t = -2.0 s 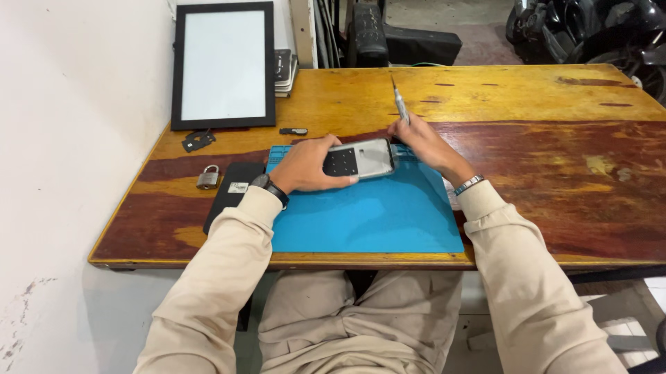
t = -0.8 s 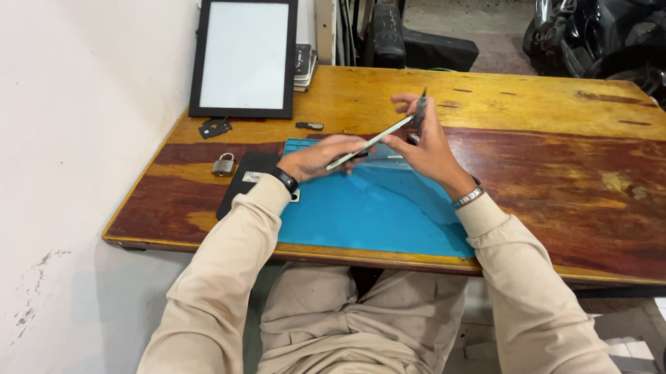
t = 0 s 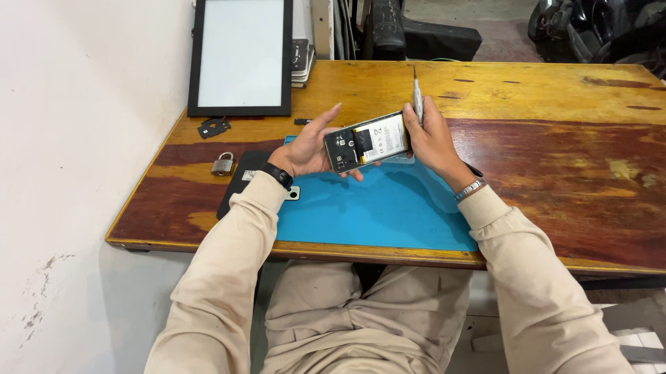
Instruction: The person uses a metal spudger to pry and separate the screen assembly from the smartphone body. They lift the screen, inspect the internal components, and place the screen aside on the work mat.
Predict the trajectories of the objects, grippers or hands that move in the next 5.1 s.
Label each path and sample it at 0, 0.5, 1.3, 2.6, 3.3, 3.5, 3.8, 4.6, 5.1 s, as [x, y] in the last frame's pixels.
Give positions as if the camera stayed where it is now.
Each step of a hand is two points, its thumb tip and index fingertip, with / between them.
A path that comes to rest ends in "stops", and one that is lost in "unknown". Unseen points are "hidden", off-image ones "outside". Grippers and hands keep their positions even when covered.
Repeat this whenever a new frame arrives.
smartphone with exposed battery: [367, 141] [397, 128] [439, 162] [459, 189] [402, 193] [396, 189] [393, 195] [390, 223] [395, 236]
silver precision screwdriver: [417, 98] [456, 79] [490, 135] [514, 191] [450, 233] [447, 232] [468, 220] [464, 245] [505, 277]
clear plastic phone case: [393, 159] [393, 159] [393, 159] [393, 159] [437, 230] [433, 229] [437, 236] [429, 255] [459, 285]
left hand: [335, 105]/[375, 136] [372, 104]/[389, 127] [437, 164]/[430, 164] [458, 199]/[454, 191] [405, 198]/[398, 191] [398, 197]/[392, 189] [395, 201]/[388, 194] [393, 229]/[386, 222] [397, 246]/[391, 237]
right hand: [405, 106]/[408, 117] [446, 88]/[436, 100] [487, 139]/[470, 146] [502, 201]/[502, 202] [452, 239]/[446, 232] [449, 241]/[448, 236] [464, 226]/[474, 231] [458, 268]/[461, 249] [493, 293]/[496, 284]

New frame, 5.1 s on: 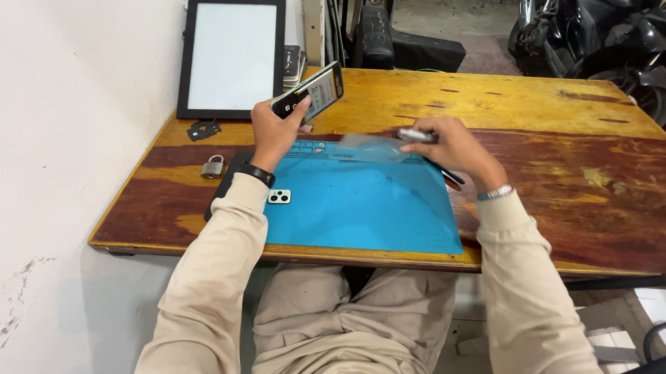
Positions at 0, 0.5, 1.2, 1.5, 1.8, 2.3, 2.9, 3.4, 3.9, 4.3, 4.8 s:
smartphone with exposed battery: [309, 93] [294, 100] [321, 98] [329, 91] [339, 96] [360, 98] [378, 88] [371, 116] [308, 95] [319, 82] [334, 100]
silver precision screwdriver: [416, 135] [369, 247] [385, 318] [397, 291] [406, 234] [467, 254] [510, 230] [451, 237] [360, 246] [365, 237] [396, 238]
clear plastic phone case: [375, 149] [341, 209] [341, 259] [352, 236] [367, 198] [416, 211] [431, 209] [399, 209] [347, 194] [347, 186] [367, 188]
left hand: [309, 101]/[308, 100] [294, 102]/[293, 101] [320, 102]/[319, 102] [329, 95]/[327, 97] [339, 99]/[335, 99] [363, 101]/[357, 105] [379, 94]/[370, 97] [371, 121]/[363, 121] [307, 98]/[306, 102] [318, 84]/[316, 90] [333, 103]/[330, 106]
right hand: [405, 153]/[409, 145] [388, 233]/[354, 218] [404, 295]/[362, 274] [421, 275]/[383, 248] [427, 224]/[399, 207] [490, 247]/[464, 217] [531, 236]/[497, 218] [461, 244]/[434, 223] [378, 254]/[358, 236] [388, 245]/[368, 222] [415, 240]/[403, 220]

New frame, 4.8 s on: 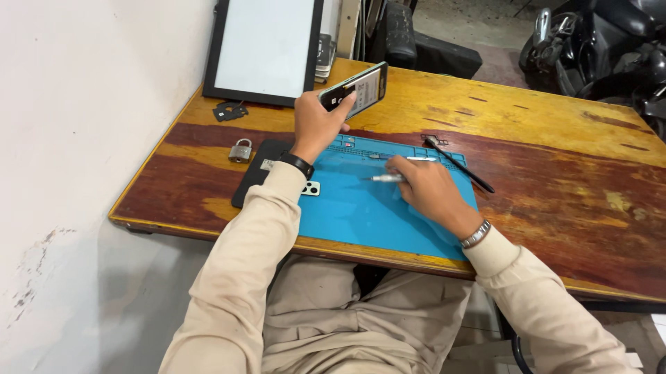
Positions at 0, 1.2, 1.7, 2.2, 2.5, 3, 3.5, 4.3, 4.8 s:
smartphone with exposed battery: [354, 91] [372, 87] [375, 90] [372, 88] [360, 84] [348, 81] [346, 55] [350, 38] [353, 27]
silver precision screwdriver: [387, 178] [409, 193] [418, 190] [406, 187] [396, 183] [400, 189] [388, 160] [375, 132] [411, 139]
clear plastic phone case: [361, 163] [381, 163] [383, 171] [372, 171] [356, 173] [358, 184] [344, 161] [338, 136] [364, 142]
left hand: [355, 93]/[350, 96] [375, 89]/[369, 92] [378, 90]/[371, 94] [373, 89]/[367, 92] [362, 84]/[357, 88] [350, 82]/[344, 86] [347, 55]/[343, 60] [351, 37]/[345, 41] [354, 27]/[350, 32]
right hand: [398, 179]/[392, 166] [425, 186]/[417, 171] [430, 189]/[413, 169] [418, 187]/[398, 167] [403, 182]/[385, 164] [409, 188]/[391, 175] [394, 165]/[378, 154] [383, 137]/[357, 119] [416, 142]/[391, 122]

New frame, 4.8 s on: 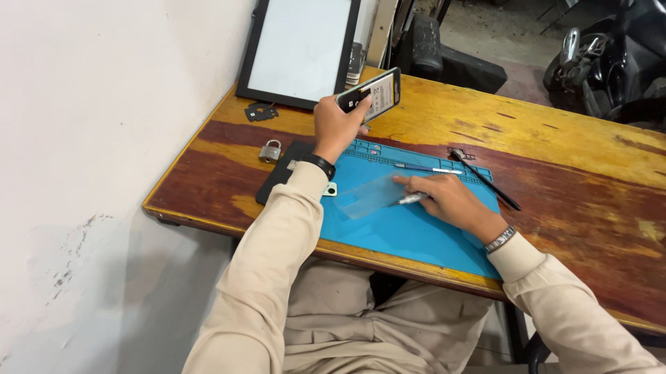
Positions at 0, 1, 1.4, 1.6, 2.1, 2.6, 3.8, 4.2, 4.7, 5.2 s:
smartphone with exposed battery: [368, 98] [370, 74] [367, 74] [372, 77] [395, 116] [407, 135] [449, 152] [444, 148] [420, 150] [426, 144]
silver precision screwdriver: [413, 198] [397, 153] [413, 164] [459, 149] [490, 170] [462, 186] [476, 191] [479, 178] [466, 171] [490, 164]
clear plastic phone case: [371, 196] [359, 166] [368, 172] [413, 144] [447, 167] [444, 169] [479, 161] stops
left hand: [369, 99]/[365, 100] [370, 76]/[366, 78] [367, 74]/[362, 77] [373, 78]/[367, 81] [395, 117]/[389, 118] [396, 124]/[398, 134] [424, 124]/[438, 141] [433, 120]/[442, 140] [414, 115]/[428, 140] [424, 119]/[430, 127]
right hand: [418, 200]/[397, 182] [404, 149]/[389, 141] [422, 161]/[400, 146] [467, 149]/[449, 129] [479, 176]/[476, 165] [449, 196]/[462, 193] [466, 169]/[470, 162] [448, 181]/[454, 168] [459, 181]/[457, 167] [480, 166]/[480, 164]

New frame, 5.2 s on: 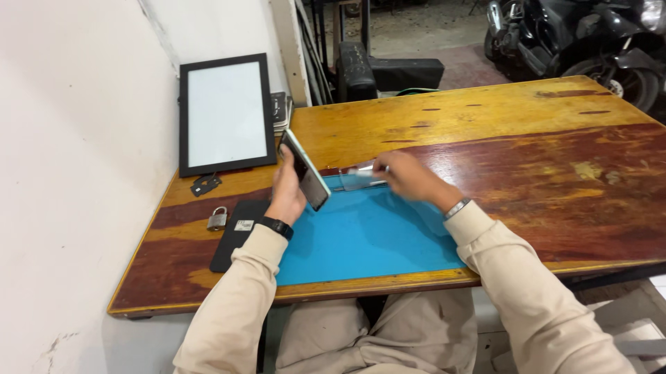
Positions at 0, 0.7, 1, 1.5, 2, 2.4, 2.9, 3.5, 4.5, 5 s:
smartphone with exposed battery: [305, 170] [308, 154] [299, 151] [311, 175] [325, 185] [349, 169] [362, 162] [373, 159] [392, 160] [396, 155]
silver precision screwdriver: [379, 172] [439, 166] [432, 166] [443, 161] [455, 155] stops
left hand: [286, 143]/[306, 149] [301, 140]/[304, 139] [292, 136]/[303, 140] [314, 155]/[322, 158] [313, 161]/[322, 161] [338, 148]/[352, 172] [352, 140]/[371, 157] [363, 138]/[378, 154] [386, 142]/[396, 154] [394, 135]/[400, 140]
right hand: [377, 176]/[378, 173] [439, 164]/[450, 169] [427, 169]/[436, 167] [337, 166]/[337, 159] [333, 183]/[326, 176] [357, 162]/[353, 158] [368, 158]/[367, 119] [379, 156]/[373, 118] [399, 139]/[392, 122] [406, 129]/[397, 117]

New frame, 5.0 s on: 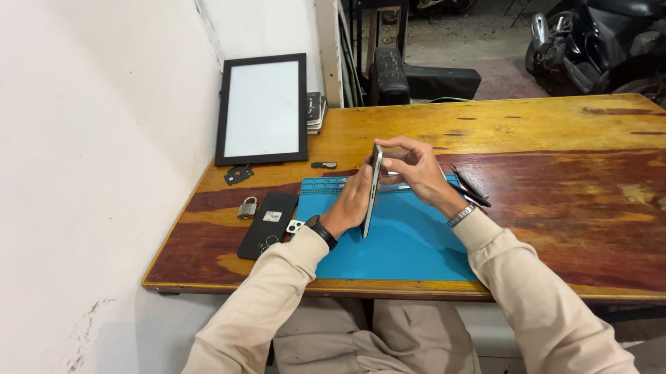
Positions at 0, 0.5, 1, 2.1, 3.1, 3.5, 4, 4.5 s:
smartphone with exposed battery: [371, 190] [378, 199] [351, 191] [354, 193] [359, 188] [351, 184] [352, 179] [353, 177]
left hand: [367, 166]/[381, 171] [382, 184]/[379, 162] [344, 169]/[358, 188] [344, 168]/[362, 191] [348, 163]/[368, 184] [336, 160]/[361, 184] [338, 154]/[364, 177] [340, 150]/[362, 174]
right hand: [384, 160]/[376, 142] [399, 159]/[384, 148] [365, 169]/[359, 143] [360, 194]/[362, 146] [360, 191]/[365, 138] [352, 206]/[359, 146] [353, 201]/[358, 137] [355, 218]/[358, 138]

